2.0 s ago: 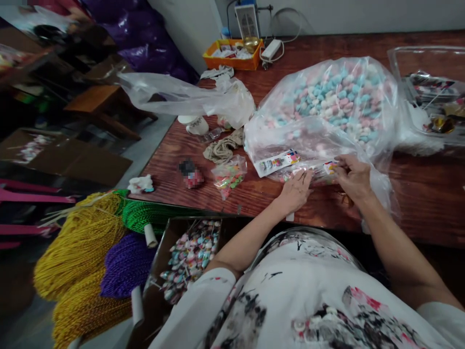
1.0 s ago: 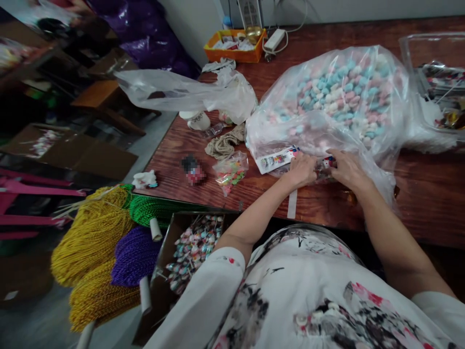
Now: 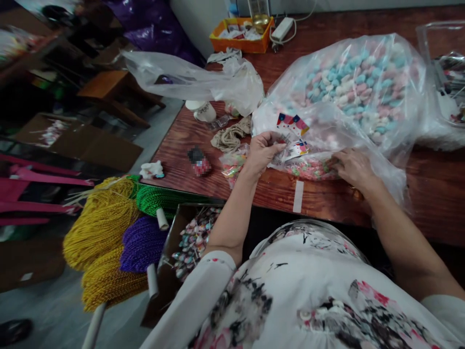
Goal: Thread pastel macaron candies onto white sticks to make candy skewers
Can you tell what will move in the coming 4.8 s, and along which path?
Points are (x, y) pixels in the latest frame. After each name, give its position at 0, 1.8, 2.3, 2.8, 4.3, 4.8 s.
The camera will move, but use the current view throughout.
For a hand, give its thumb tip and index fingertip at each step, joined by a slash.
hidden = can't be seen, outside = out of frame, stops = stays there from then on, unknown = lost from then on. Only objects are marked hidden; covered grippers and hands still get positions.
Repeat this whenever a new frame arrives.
bunch of printed candy wrappers: (292, 126) (327, 168) (337, 170) (326, 176) (324, 174) (350, 179)
white printed candy wrapper: (292, 152) (297, 155) (298, 174) (291, 176) hidden hidden
left hand: (286, 146)/(282, 138) (290, 163)/(291, 158) (299, 167)/(298, 158) (321, 193)/(320, 181) (321, 172)/(318, 171) (341, 179)/(337, 168)
right hand: (338, 165)/(333, 161) (320, 173)/(325, 174) (326, 173)/(329, 171) (320, 182)/(318, 178) unknown

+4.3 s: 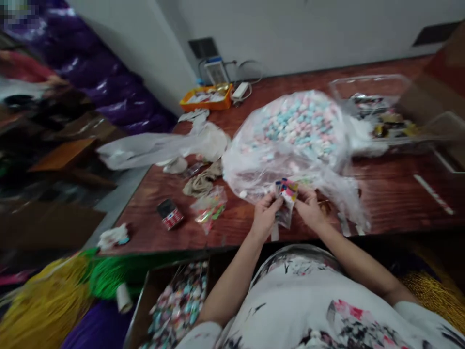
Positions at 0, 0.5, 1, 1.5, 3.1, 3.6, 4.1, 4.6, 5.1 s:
bunch of printed candy wrappers: (286, 199) (304, 198) (322, 216) (343, 198) (375, 105) stops
left hand: (285, 198)/(285, 197) (305, 199)/(301, 189) (325, 211)/(323, 206) (321, 207)/(318, 194) (292, 204)/(294, 204) (289, 210)/(292, 210) (274, 218)/(276, 215) (292, 238)/(296, 235) (330, 217)/(337, 213)

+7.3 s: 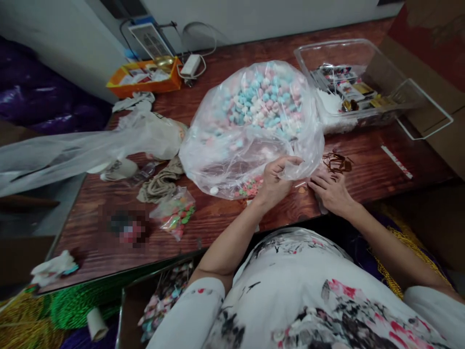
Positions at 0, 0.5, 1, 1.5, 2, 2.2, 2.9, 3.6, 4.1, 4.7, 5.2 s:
large clear bag of pastel candies: (254, 126) (263, 138) (263, 138) (263, 138) (263, 138) (273, 128) (278, 144) (271, 144) stops
small clear bag of bright candies: (175, 213) (175, 213) (175, 213) (175, 213) (175, 213) (175, 213) (175, 213) (175, 213) (175, 213) (183, 213) (148, 215)
left hand: (299, 172)/(303, 167) (313, 226)/(318, 219) (253, 222)/(252, 220) (227, 229)/(228, 228) (199, 229)/(200, 229) (201, 216)/(205, 214) (225, 216)/(230, 212) (250, 240)/(255, 213) (172, 218)/(165, 211) (173, 209)/(175, 207) (124, 204)/(139, 190)
right hand: (322, 189)/(311, 182) (352, 182)/(347, 174) (329, 198)/(328, 198) unknown

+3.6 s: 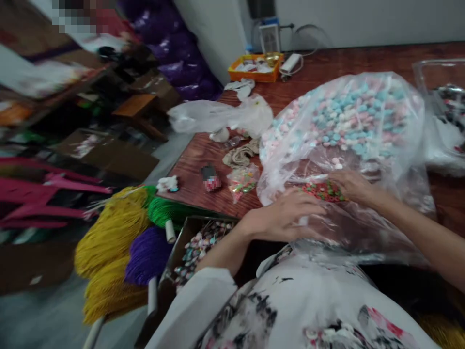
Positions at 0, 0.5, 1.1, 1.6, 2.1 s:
small clear bag of bright candies: (243, 180) (243, 180) (251, 181) (247, 175) (311, 171)
left hand: (319, 237)/(329, 216) (249, 182)/(245, 174) (247, 175)/(247, 174) (240, 160)/(250, 153) (306, 162)/(319, 160)

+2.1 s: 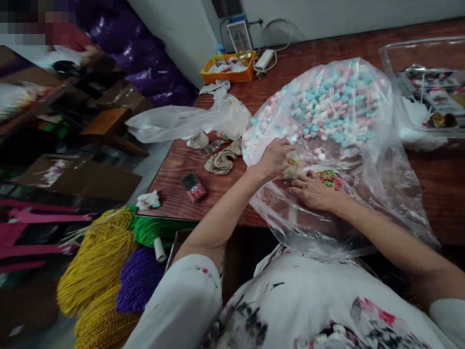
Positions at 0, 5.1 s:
left hand: (285, 158)/(298, 154) (287, 176)/(289, 156)
right hand: (300, 194)/(290, 193) (324, 183)/(323, 182)

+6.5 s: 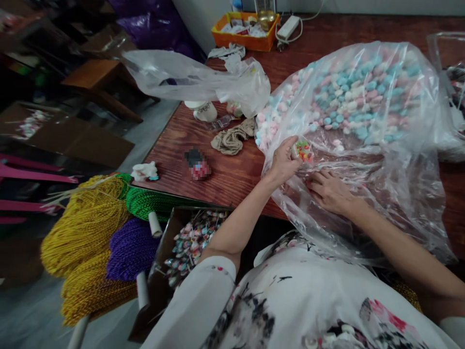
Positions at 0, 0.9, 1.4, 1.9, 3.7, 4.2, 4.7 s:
small clear bag of bright candies: (302, 151) (303, 154) (305, 156) (308, 163) (293, 157) (297, 156) (300, 155)
left hand: (299, 160)/(301, 139) (299, 164)/(298, 141) (302, 166)/(304, 145) (311, 173)/(311, 153) (295, 170)/(303, 150) (291, 166)/(290, 141) (294, 163)/(295, 139)
right hand: (311, 192)/(308, 190) (361, 192)/(351, 191) (367, 185)/(362, 185) (317, 194)/(316, 187) unknown

